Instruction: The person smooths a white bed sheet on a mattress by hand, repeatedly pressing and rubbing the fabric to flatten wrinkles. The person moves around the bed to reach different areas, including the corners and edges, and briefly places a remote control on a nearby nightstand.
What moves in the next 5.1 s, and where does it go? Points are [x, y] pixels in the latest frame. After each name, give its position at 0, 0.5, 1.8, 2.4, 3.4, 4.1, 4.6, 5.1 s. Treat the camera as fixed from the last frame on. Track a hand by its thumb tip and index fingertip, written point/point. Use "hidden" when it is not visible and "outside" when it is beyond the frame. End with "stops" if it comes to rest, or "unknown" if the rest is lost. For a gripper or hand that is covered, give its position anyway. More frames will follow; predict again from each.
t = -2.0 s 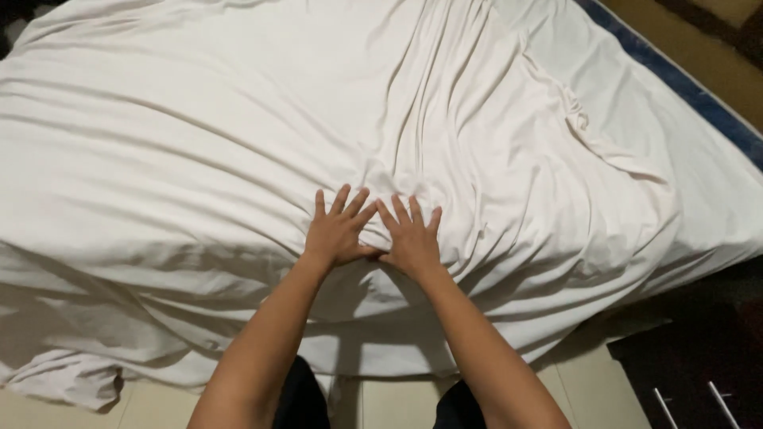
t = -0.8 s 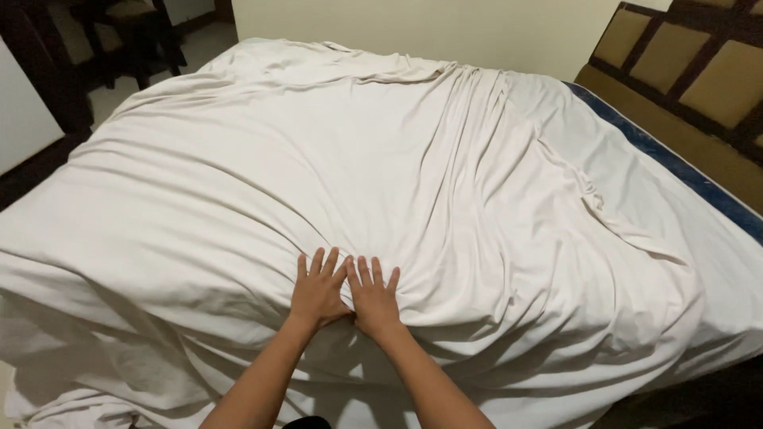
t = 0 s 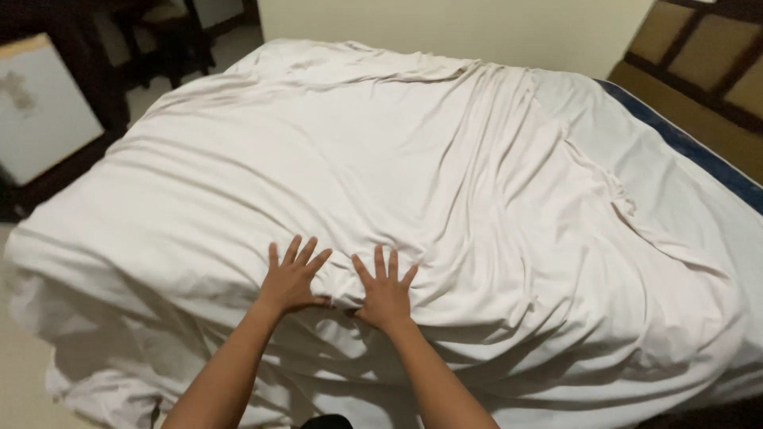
white bed sheet: [358, 197] [363, 197] [376, 201] [378, 200] [370, 203] [370, 199] [366, 200] [363, 199]
left hand: [329, 306]/[328, 248] [330, 304]/[324, 258] [353, 324]/[366, 268] [353, 301]/[368, 261] [421, 299]/[421, 271] [431, 304]/[446, 269] [440, 311]/[452, 265] [433, 329]/[446, 268]
right hand: [354, 317]/[356, 254] [369, 305]/[358, 272] [394, 340]/[370, 291] [405, 315]/[383, 279] [465, 318]/[436, 280] [502, 316]/[482, 279] [520, 322]/[502, 276] [511, 335]/[501, 289]

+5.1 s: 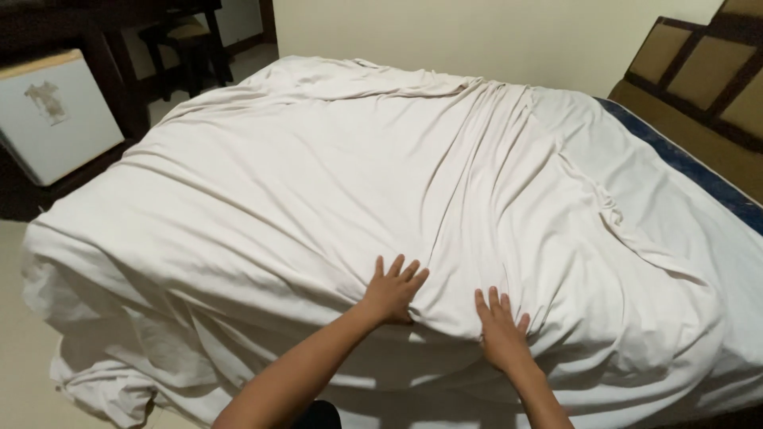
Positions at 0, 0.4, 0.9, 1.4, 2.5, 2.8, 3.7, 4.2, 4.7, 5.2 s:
white bed sheet: [352, 203] [350, 203] [346, 197] [351, 183] [353, 162] [364, 142] stops
left hand: [410, 325]/[425, 267] [400, 319]/[416, 268] [435, 326]/[446, 270] [426, 308]/[442, 276] [438, 338]/[434, 289] [489, 385]/[479, 345] [753, 283]/[676, 242] [693, 221]/[645, 199] [666, 215]/[626, 200] [689, 219]/[647, 206]
right hand: [486, 333]/[477, 289] [450, 323]/[438, 277] [460, 330]/[462, 271] [490, 318]/[484, 284] [473, 356]/[476, 313] [490, 399]/[486, 360] [754, 348]/[704, 279] [728, 249]/[692, 202] [690, 220]/[667, 182] [717, 217]/[680, 182]

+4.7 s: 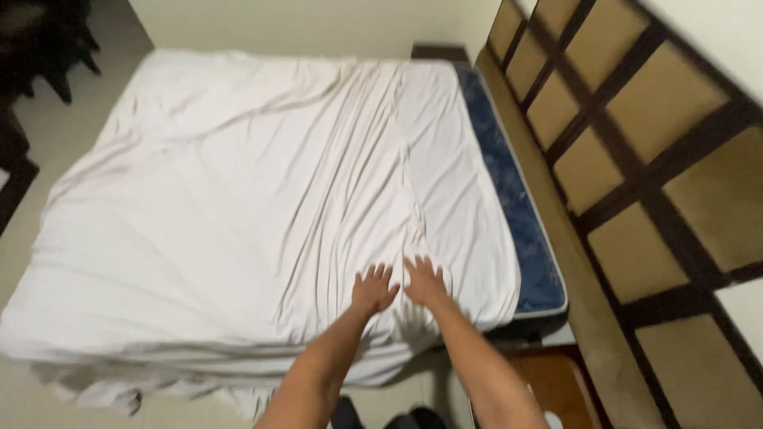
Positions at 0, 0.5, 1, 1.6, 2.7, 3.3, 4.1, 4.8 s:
white bed sheet: [227, 185] [227, 185] [227, 185] [227, 185] [265, 221] [278, 241] [272, 238] [272, 246]
left hand: [398, 286]/[389, 267] [418, 280]/[406, 264] [421, 274]/[406, 258] [388, 289]/[365, 273] [396, 297]/[376, 281] [391, 271]/[371, 249] [391, 256]/[371, 239] [392, 274]/[368, 255]
right hand: [406, 292]/[405, 260] [428, 281]/[420, 251] [433, 278]/[422, 250] [393, 299]/[382, 265] [393, 315]/[381, 280] [384, 278]/[374, 245] [393, 260]/[381, 228] [394, 288]/[371, 254]

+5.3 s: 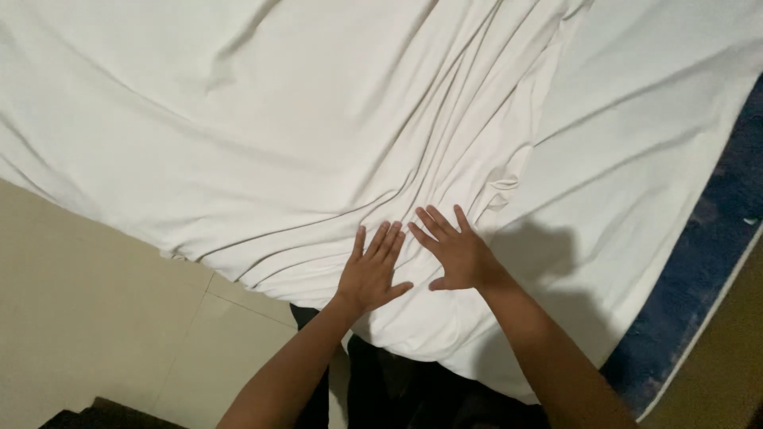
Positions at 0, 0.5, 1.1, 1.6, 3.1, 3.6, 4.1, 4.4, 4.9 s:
white bed sheet: [227, 54] [242, 24] [277, 43] [283, 35] [353, 72] [401, 73] [428, 55] [442, 25] [460, 143]
left hand: [413, 278]/[403, 226] [407, 279]/[412, 244] [441, 302]/[438, 245] [422, 299]/[441, 271] [466, 306]/[478, 264] [503, 274]/[536, 257] [478, 312]/[510, 294] [467, 369]/[491, 334] outside/[516, 420]
right hand: [427, 289]/[410, 221] [431, 274]/[418, 241] [463, 267]/[440, 223] [468, 294]/[453, 259] [481, 309]/[500, 263] [507, 320]/[504, 281] [522, 335]/[531, 297] [506, 388]/[540, 362] outside

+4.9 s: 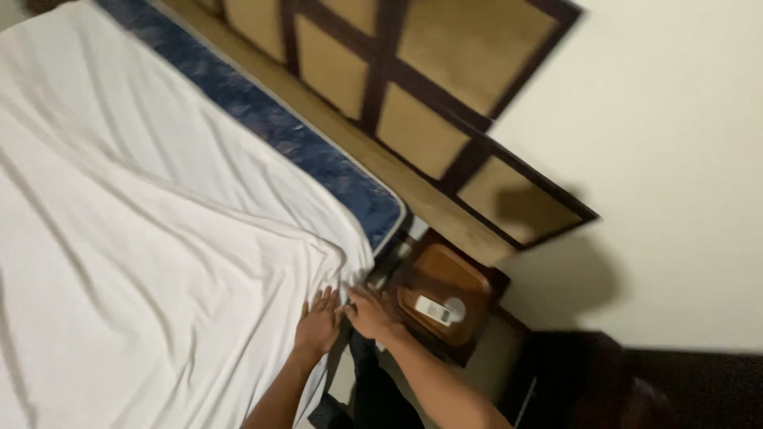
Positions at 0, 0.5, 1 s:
white bed sheet: [107, 310] [200, 321] [200, 321]
left hand: [341, 310]/[334, 290] [387, 374]/[383, 349] outside/[463, 424]
right hand: [346, 308]/[350, 287] [409, 379]/[419, 357] outside

